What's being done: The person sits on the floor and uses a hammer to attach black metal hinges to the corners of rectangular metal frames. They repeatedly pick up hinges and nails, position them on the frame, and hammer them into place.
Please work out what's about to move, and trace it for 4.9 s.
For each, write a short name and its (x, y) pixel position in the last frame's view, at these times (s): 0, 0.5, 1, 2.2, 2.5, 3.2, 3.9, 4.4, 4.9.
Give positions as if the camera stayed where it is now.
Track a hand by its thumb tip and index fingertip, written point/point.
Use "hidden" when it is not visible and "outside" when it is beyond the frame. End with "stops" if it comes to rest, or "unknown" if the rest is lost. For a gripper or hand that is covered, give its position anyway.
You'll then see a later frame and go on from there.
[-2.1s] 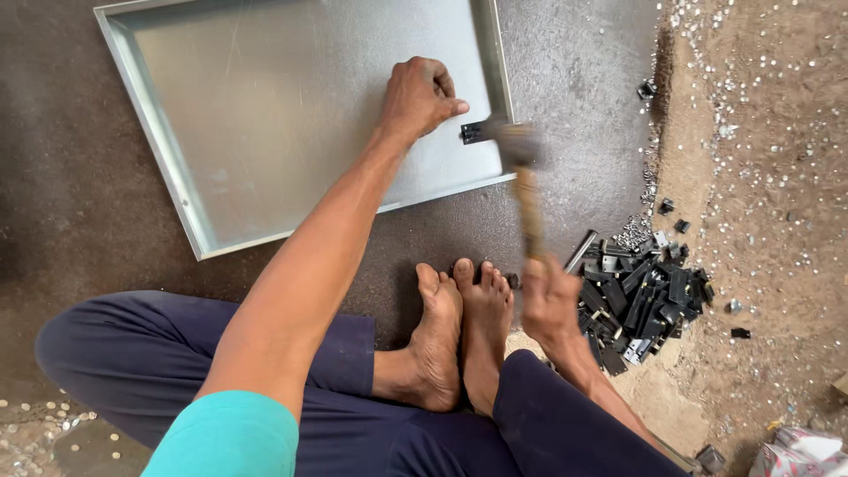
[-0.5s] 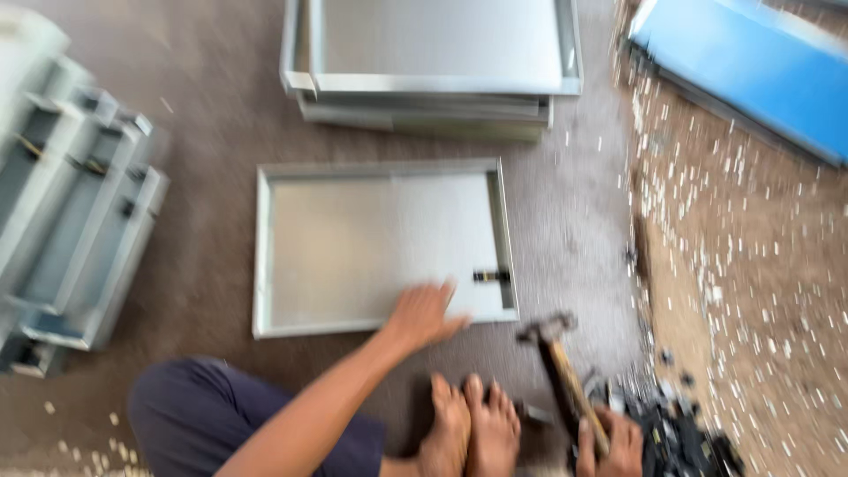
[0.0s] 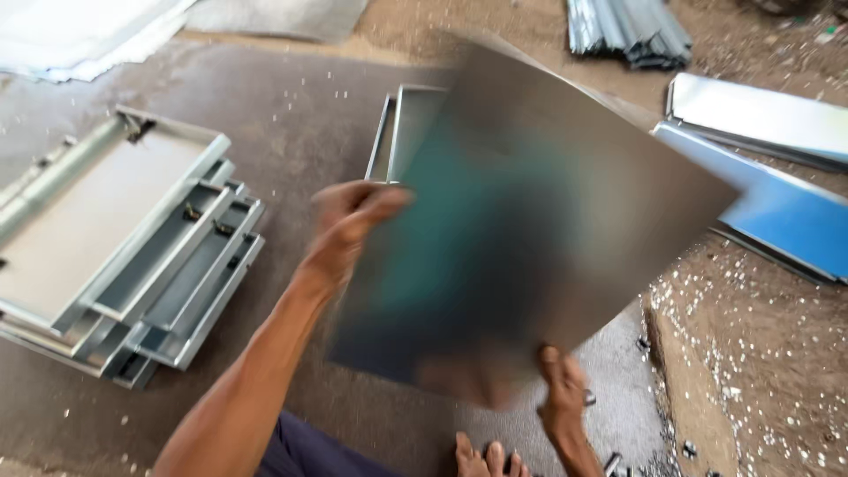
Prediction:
rectangular metal tray frame: (517, 225) (423, 310) (402, 351) (404, 355) (404, 355) (401, 357) (403, 357) (401, 341) (401, 341)
hammer with wooden handle: outside outside outside outside outside (618, 428) (613, 374) (635, 398) (649, 410)
black latch hinge with brass pin: hidden hidden hidden (456, 380) (456, 386) (474, 366) (474, 366) (473, 379) (470, 372)
left hand: (414, 209)/(403, 202) (485, 417)/(477, 407) (447, 456)/(430, 442) (442, 396)/(444, 371) (438, 394)/(445, 388) (507, 310)/(494, 302) (502, 307)/(496, 298) (460, 393)/(461, 384) (453, 378)/(460, 370)
right hand: (529, 337)/(547, 324) (558, 417)/(565, 405) outside (682, 427)/(690, 420) (680, 425)/(684, 426) (614, 449)/(617, 443) (615, 391)/(624, 378) outside outside

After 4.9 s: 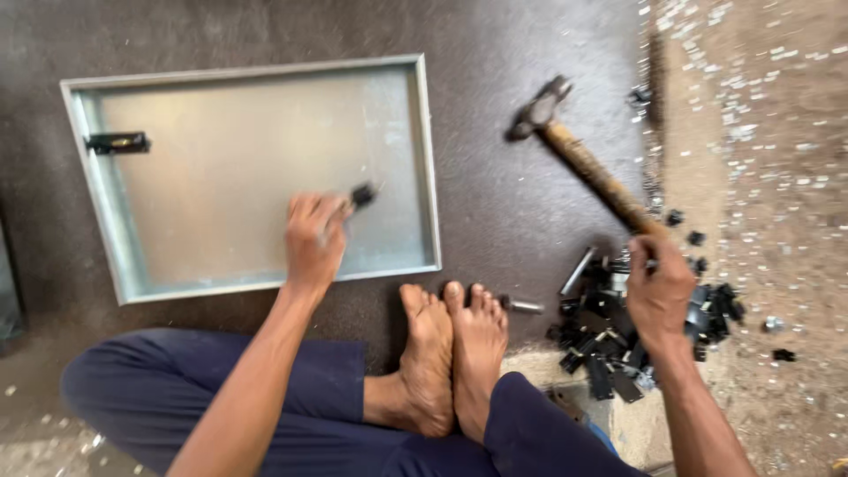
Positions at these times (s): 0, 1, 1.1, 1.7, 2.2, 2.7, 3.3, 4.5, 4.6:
hammer with wooden handle: (590, 170) (534, 112) (534, 112) (534, 112) (459, 136) (435, 131) (639, 147) (647, 135) (483, 133)
black latch hinge with brass pin: (355, 200) (392, 97) (389, 96) (402, 88) (397, 105) (388, 101) (414, 102) stops
slim steel rod: (576, 270) (576, 270) (576, 270) (576, 270) hidden hidden hidden (438, 81) (440, 80)
left hand: (341, 207)/(346, 195) (394, 120)/(388, 105) (392, 119)/(387, 104) (407, 114)/(397, 100) (404, 115)/(397, 109) (401, 113)/(393, 112) (550, 270)/(550, 266) (432, 90)/(433, 85) (427, 87)/(432, 86)
right hand: (628, 239)/(634, 234) (419, 119)/(432, 119) (415, 117)/(427, 119) (553, 165)/(582, 144) (500, 204)/(511, 225) (478, 188)/(496, 210) (638, 226)/(628, 256) (614, 184)/(628, 189) (543, 195)/(559, 220)

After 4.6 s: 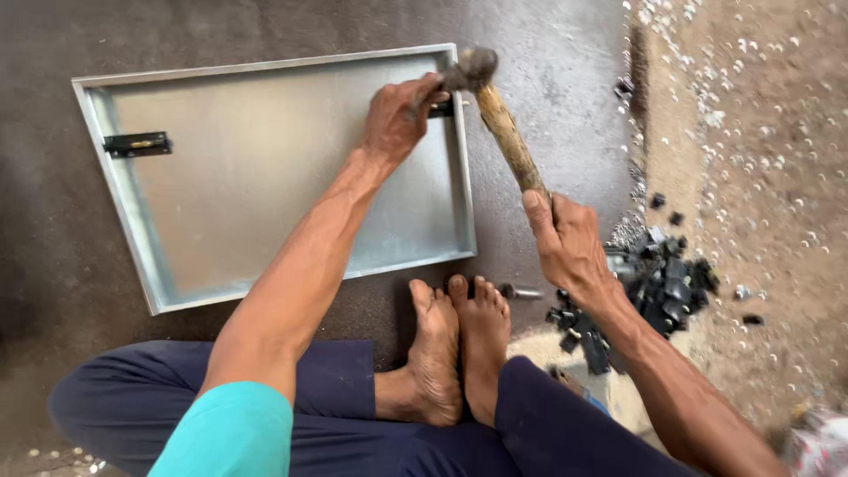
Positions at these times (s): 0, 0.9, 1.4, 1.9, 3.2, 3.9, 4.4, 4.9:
rectangular metal tray frame: (288, 179) (288, 179) (288, 179) (288, 179) (293, 199) (326, 201) (300, 162) (307, 201)
hammer with wooden handle: (510, 143) (581, 239) (541, 237) (739, 141) (589, 334) (589, 334) (589, 334) (580, 329)
black latch hinge with brass pin: (439, 109) (439, 109) (439, 109) (439, 109) (439, 109) (439, 109) (462, 77) (433, 116)
short steel punch with dark head: (521, 293) (527, 289) (439, 70) (454, 82) (504, 281) stops
slim steel rod: (444, 85) (549, 192) (597, 242) stops
left hand: (434, 93)/(439, 91) (534, 290)/(530, 269) (437, 84)/(446, 67) (436, 90)/(451, 70) (423, 282)/(395, 278) (397, 301)/(367, 305) (362, 205)/(318, 211) (391, 292)/(363, 297)
right hand: (557, 201)/(571, 224) (591, 285)/(592, 308) (561, 285)/(574, 319) (633, 196)/(593, 218) (624, 258)/(631, 255) (656, 242)/(661, 239) (465, 166)/(460, 142) (520, 298)/(529, 275)

